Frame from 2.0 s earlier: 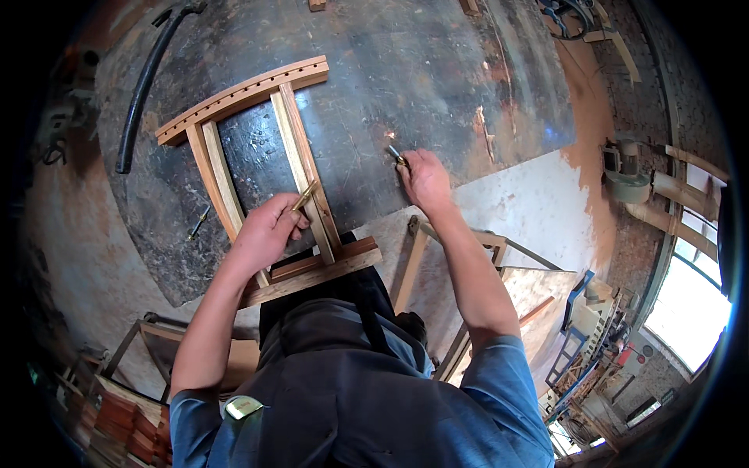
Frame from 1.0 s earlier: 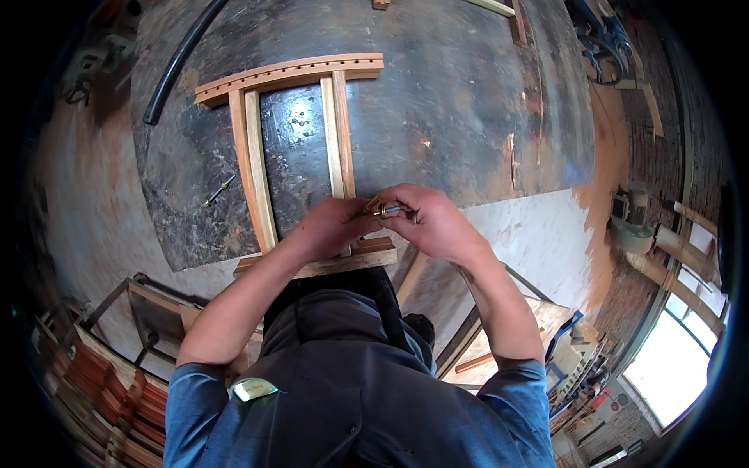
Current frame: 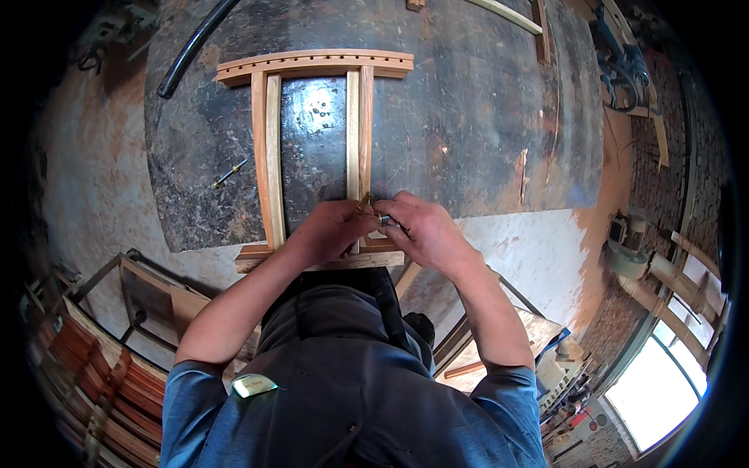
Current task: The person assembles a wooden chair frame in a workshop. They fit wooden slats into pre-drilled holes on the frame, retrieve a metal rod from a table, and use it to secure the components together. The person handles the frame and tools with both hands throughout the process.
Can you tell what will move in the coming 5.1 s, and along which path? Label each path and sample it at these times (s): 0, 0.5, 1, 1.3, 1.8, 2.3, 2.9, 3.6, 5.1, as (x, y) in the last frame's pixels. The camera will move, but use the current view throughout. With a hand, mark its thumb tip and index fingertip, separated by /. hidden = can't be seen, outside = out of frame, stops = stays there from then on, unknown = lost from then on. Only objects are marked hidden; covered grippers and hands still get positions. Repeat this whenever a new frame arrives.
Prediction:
steel bolt with brass fittings: (386, 221) (390, 224) (389, 226) (394, 227) (392, 226) (384, 223) (381, 221) (392, 217) (393, 174)
brass rod: (364, 206) (369, 207) (366, 208) (363, 207) (364, 205) (357, 201) (351, 200) (354, 180) (312, 164)
brass washer: hidden hidden hidden hidden hidden hidden hidden (362, 194) (321, 182)
left hand: (375, 222)/(370, 229) (374, 223)/(375, 227) (368, 224)/(367, 238) (368, 221)/(371, 233) (372, 226)/(374, 229) (367, 224)/(373, 217) (366, 221)/(367, 217) (359, 195)/(364, 206) (318, 175)/(328, 179)
right hand: (390, 228)/(379, 209) (394, 232)/(386, 213) (397, 235)/(384, 215) (396, 236)/(382, 216) (400, 227)/(398, 221) (396, 224)/(391, 217) (395, 224)/(390, 217) (414, 220)/(409, 213) (411, 180)/(402, 178)

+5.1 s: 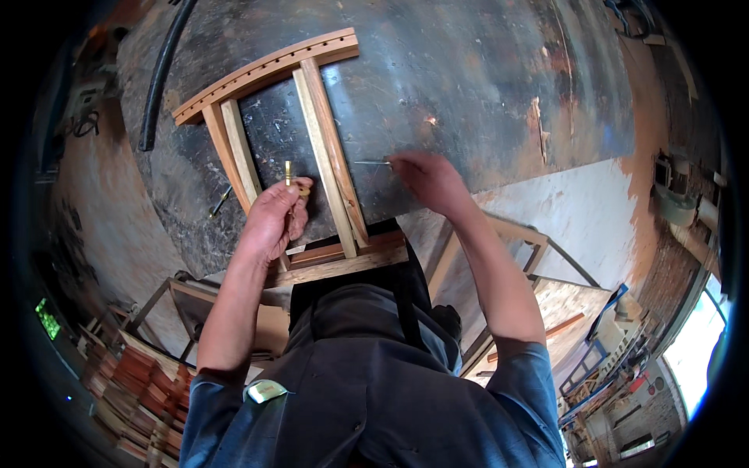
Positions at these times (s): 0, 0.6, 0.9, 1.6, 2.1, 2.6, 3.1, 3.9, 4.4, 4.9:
wooden chair frame: (286, 160) (286, 160) (286, 160) (286, 160) (286, 160) (286, 160) (286, 160) (286, 160) (286, 160) (306, 163)
steel bolt with brass fittings: (379, 163) (366, 154) (367, 155) (358, 156) (366, 153) (378, 146) (384, 148) (381, 146) (375, 149) (368, 154)
brass rod: (288, 175) (302, 172) (304, 176) (305, 175) (320, 177) (336, 191) (248, 200) (204, 184) (196, 202) (196, 202)
brass washer: (302, 191) hidden hidden hidden hidden hidden hidden (212, 185) (202, 189) (202, 189)
left hand: (296, 186)/(310, 185) (310, 179)/(320, 178) (313, 182)/(323, 183) (313, 180)/(322, 190) (329, 185)/(338, 196) (344, 200)/(346, 203) (250, 214)/(249, 209) (204, 193)/(200, 185) (262, 211)/(254, 195) (359, 190)/(349, 180)
right hand: (400, 164)/(392, 163) (382, 154)/(378, 153) (382, 152)/(378, 155) (369, 154)/(375, 156) (376, 153)/(372, 151) (388, 150)/(380, 149) (391, 150)/(383, 148) (389, 150)/(383, 148) (380, 152)/(377, 147) (376, 156)/(379, 155)

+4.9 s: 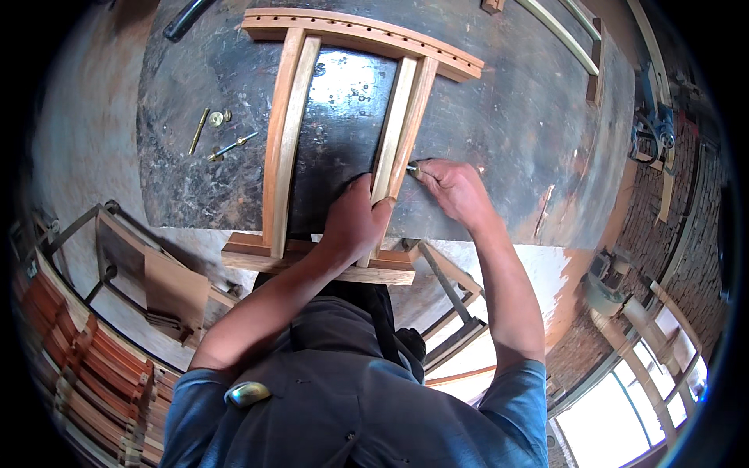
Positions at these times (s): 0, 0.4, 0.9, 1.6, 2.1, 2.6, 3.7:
wooden chair frame: (342, 146) (333, 148) (326, 150) (315, 155) (319, 163) stops
steel bolt with brass fittings: (414, 170) (412, 173) (402, 177) (387, 185) (389, 194) (399, 197) (393, 194)
left hand: (391, 200)/(378, 185) (381, 203)/(371, 190) (372, 207)/(373, 192) (356, 208)/(357, 192) (359, 210)/(358, 197) (365, 218)/(361, 209) (362, 219)/(362, 210)
right hand: (422, 175)/(424, 176) (419, 179)/(421, 178) (411, 185)/(413, 183) (400, 191)/(395, 196) (399, 196)/(398, 211) (406, 203)/(404, 208) (402, 201)/(403, 199)

